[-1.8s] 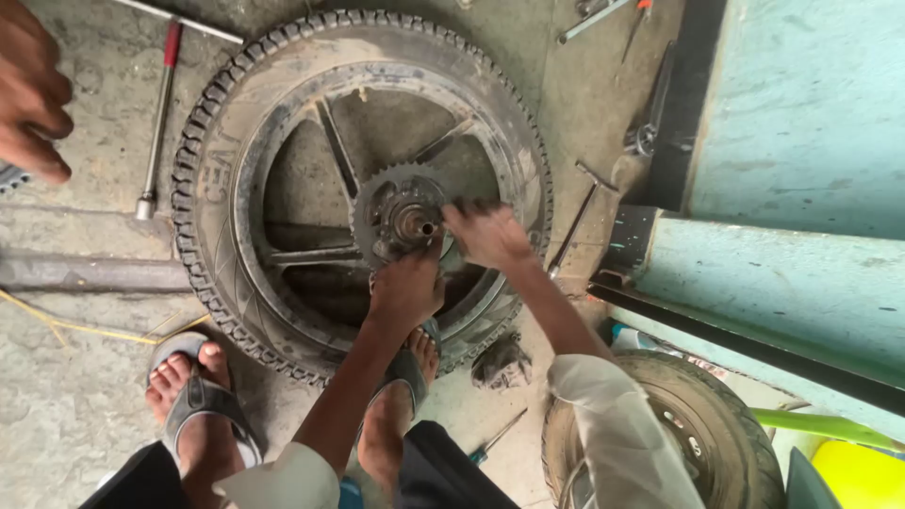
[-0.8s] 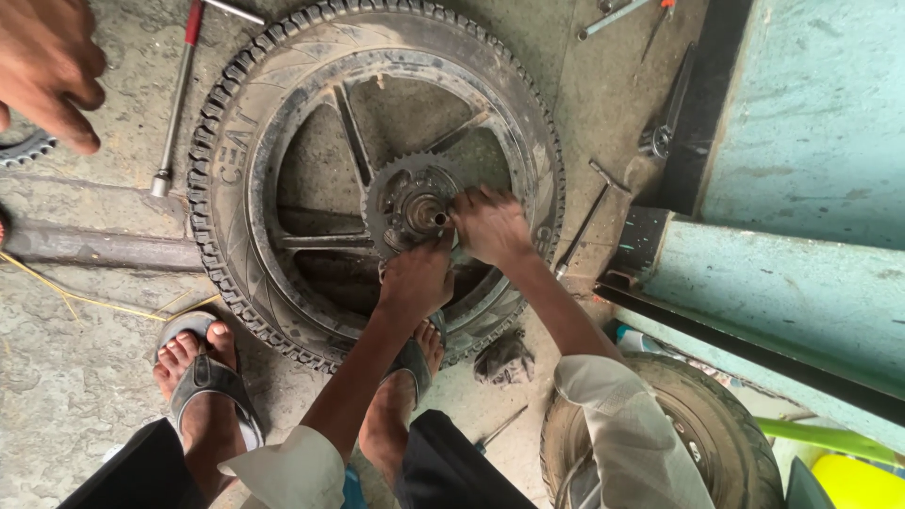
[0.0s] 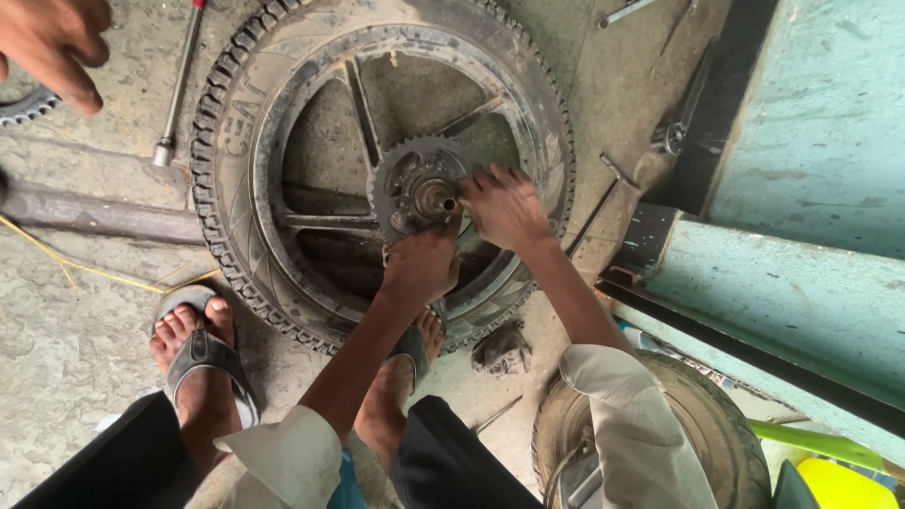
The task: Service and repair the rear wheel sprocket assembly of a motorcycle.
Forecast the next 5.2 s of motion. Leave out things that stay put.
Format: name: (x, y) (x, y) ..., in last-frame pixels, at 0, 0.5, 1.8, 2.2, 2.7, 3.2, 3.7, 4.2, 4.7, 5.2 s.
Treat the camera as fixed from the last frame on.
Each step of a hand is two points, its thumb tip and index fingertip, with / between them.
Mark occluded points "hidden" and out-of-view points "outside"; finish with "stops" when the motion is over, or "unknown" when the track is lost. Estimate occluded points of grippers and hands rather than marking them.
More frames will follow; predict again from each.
brown cloth rag: hidden hidden (444, 262) (491, 284) (500, 326) (502, 323) (493, 316) (487, 294) (438, 249) (465, 255)
small metal nut: (460, 202) (449, 222) stops
small metal nut: hidden hidden hidden hidden (518, 320) (524, 313) (517, 304) (529, 298) (543, 292) (535, 285)
left hand: (452, 262)/(453, 210) (431, 256)/(428, 225) (441, 227)/(444, 222) (476, 247)/(482, 257) (522, 312)/(521, 301) (519, 314)/(525, 293) (510, 308)/(517, 283) (489, 295)/(494, 276) (439, 229)/(448, 197) (481, 281)/(498, 252)
right hand: (465, 207)/(469, 187) (481, 206)/(486, 203) (532, 348)/(536, 341) (531, 326)/(529, 314) (512, 319)/(535, 316) (519, 321)/(542, 307) (518, 312)/(523, 299) (507, 297)/(508, 289) (543, 306)/(553, 283) (504, 273)/(511, 263)

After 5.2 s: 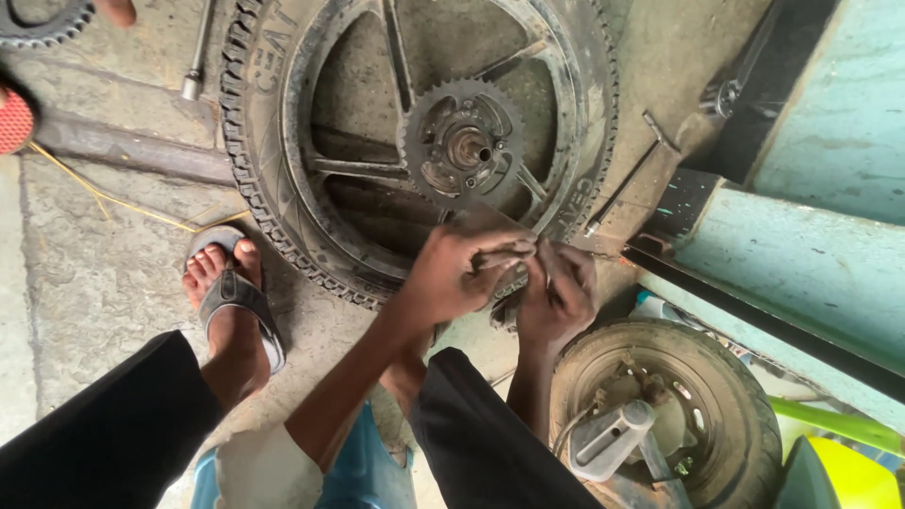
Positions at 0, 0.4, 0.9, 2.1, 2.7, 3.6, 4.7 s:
brown cloth rag: (489, 235) (507, 221) (507, 232) (454, 233) hidden hidden hidden
small metal nut: (567, 271) (560, 265) (547, 270) (494, 255) (465, 218) (421, 163) hidden
left hand: (506, 264)/(527, 235) (524, 270)/(543, 256) (529, 258)/(550, 252) (457, 243)/(492, 227) (418, 187)/(417, 154) (419, 190)/(421, 155) (415, 190)/(420, 161)
right hand: (530, 252)/(540, 243) (535, 264)/(554, 252) (547, 275)/(557, 255) (505, 262)/(506, 235) (441, 170)/(432, 154) (439, 171)/(434, 156) (446, 162)/(449, 145)

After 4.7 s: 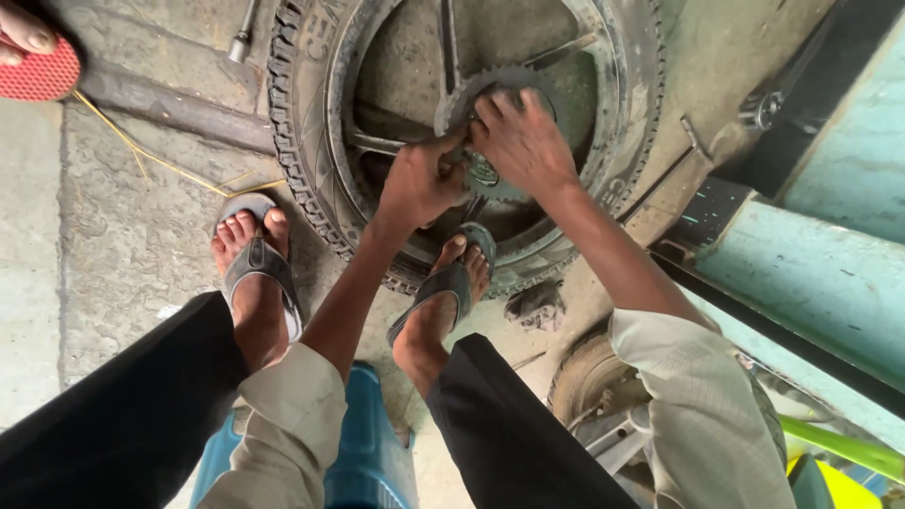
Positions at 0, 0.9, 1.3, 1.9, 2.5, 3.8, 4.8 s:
brown cloth rag: hidden hidden hidden (433, 176) (439, 192) (583, 276) (534, 288)
left hand: (454, 165)/(462, 136) (455, 164)/(465, 115) (445, 172)/(450, 128) (442, 173)/(458, 124) (444, 164)/(456, 113) (595, 298)/(597, 292) (547, 263)/(547, 255)
right hand: (485, 141)/(490, 124) (498, 139)/(482, 120) (488, 154)/(462, 129) (484, 145)/(481, 122) (478, 144)/(470, 121) (577, 276)/(578, 275) (554, 284)/(567, 268)

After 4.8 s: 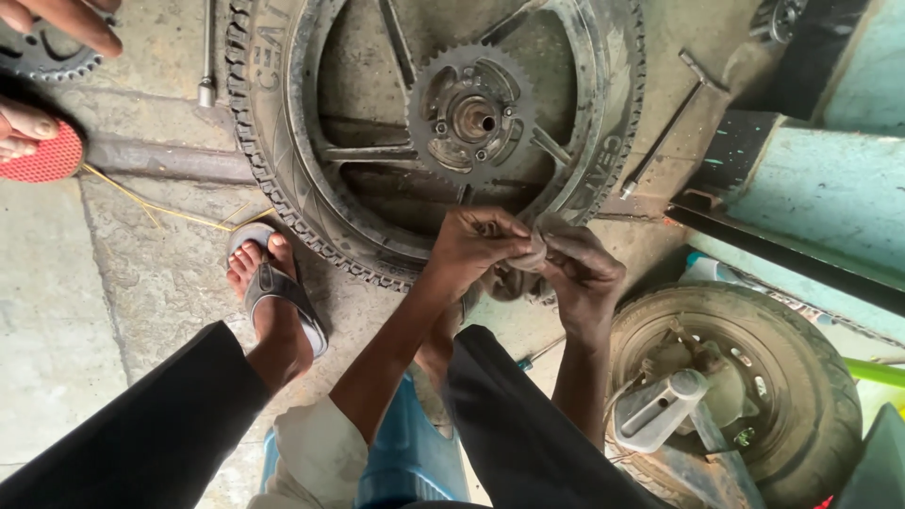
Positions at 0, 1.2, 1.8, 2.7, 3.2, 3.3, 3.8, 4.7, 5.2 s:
brown cloth rag: (518, 266) (478, 204) (405, 147) (397, 141) (391, 144) (390, 145) (399, 179) (251, 233) (255, 233)
T-handle socket wrench with red grip: (209, 28) (209, 28) (209, 28) (209, 28) (209, 28) (209, 28) (209, 28) (209, 28) outside
small metal nut: (540, 243) (548, 217) (454, 71) hidden hidden hidden (457, 86) hidden hidden
left hand: (526, 237)/(525, 230) (500, 210)/(501, 209) (421, 145)/(416, 138) (412, 137)/(407, 132) (404, 141)/(402, 137) (402, 139)/(402, 135) (395, 136)/(392, 112) (165, 206)/(162, 191) (195, 225)/(199, 199)
right hand: (535, 258)/(543, 239) (551, 229)/(557, 209) (463, 83)/(455, 64) (482, 74)/(472, 64) (488, 81)/(485, 64) (487, 84)/(486, 64) (462, 83)/(489, 57) (160, 112)/(152, 136) outside

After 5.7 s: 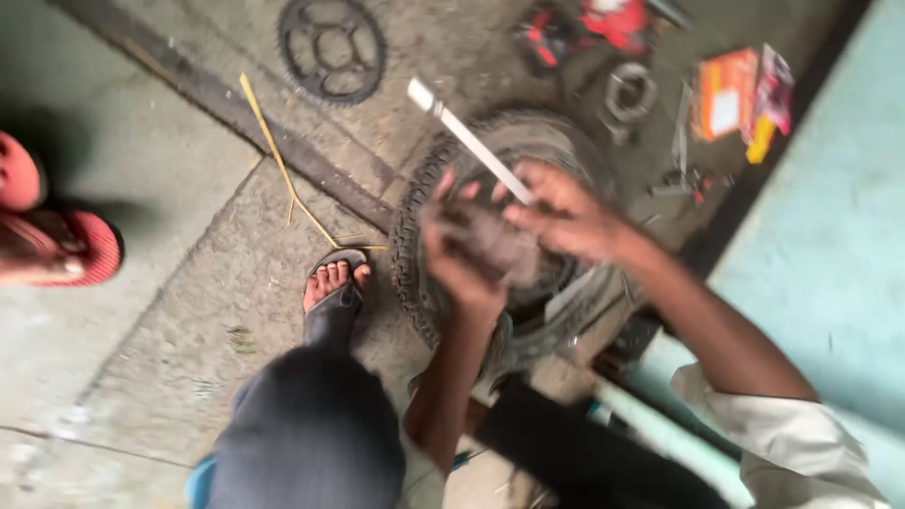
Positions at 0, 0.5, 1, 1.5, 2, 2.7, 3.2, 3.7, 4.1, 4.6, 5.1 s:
brown cloth rag: (495, 243) (569, 340) (633, 437) (598, 397) (613, 392) (620, 384) (621, 384) (617, 390) (589, 364) (555, 330) (556, 340)
T-handle socket wrench with red grip: (488, 160) (601, 354) (768, 474) (662, 385) (630, 351) (629, 346) (630, 343) stops
left hand: (443, 205)/(477, 177) (597, 272)/(627, 266) (767, 408)/(737, 374) (633, 332)/(630, 364) (629, 340)/(626, 353) (631, 342)/(632, 354) (631, 343)/(631, 350) (630, 342)/(630, 344) (624, 353)/(619, 322) (629, 347)/(623, 344) (624, 348)/(619, 341)
right hand: (511, 210)/(504, 197) (590, 392)/(575, 378) (777, 505)/(732, 460) (702, 455)/(700, 417) (689, 405)/(662, 374) (674, 397)/(646, 360) (679, 383)/(649, 356) (651, 365)/(642, 353) (651, 345)/(649, 354) (677, 320)/(654, 340) (673, 363)/(662, 340)

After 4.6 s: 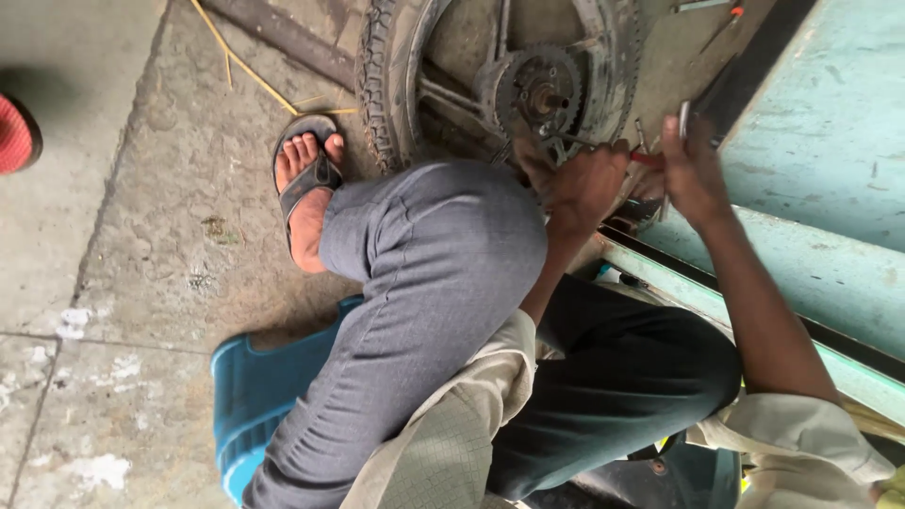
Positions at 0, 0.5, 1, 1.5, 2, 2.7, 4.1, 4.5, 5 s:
brown cloth rag: (532, 158) (533, 171) (533, 174) (519, 176) (532, 183) (583, 218) (540, 173) (534, 168) (526, 157)
left hand: (618, 167)/(612, 165) (612, 168)/(607, 162) (617, 165)/(608, 162) (598, 175)/(593, 170) (632, 180)/(609, 139) (701, 199)/(603, 134) (613, 167)/(611, 147) (606, 169)/(608, 141) (617, 151)/(608, 138)
right hand: (683, 114)/(650, 148) (669, 177)/(658, 152) (631, 160)/(643, 177) (637, 142)/(693, 83) (662, 159)/(634, 134) (691, 162)/(690, 157) (673, 188)/(652, 157) (664, 175)/(637, 151) (647, 164)/(634, 151)

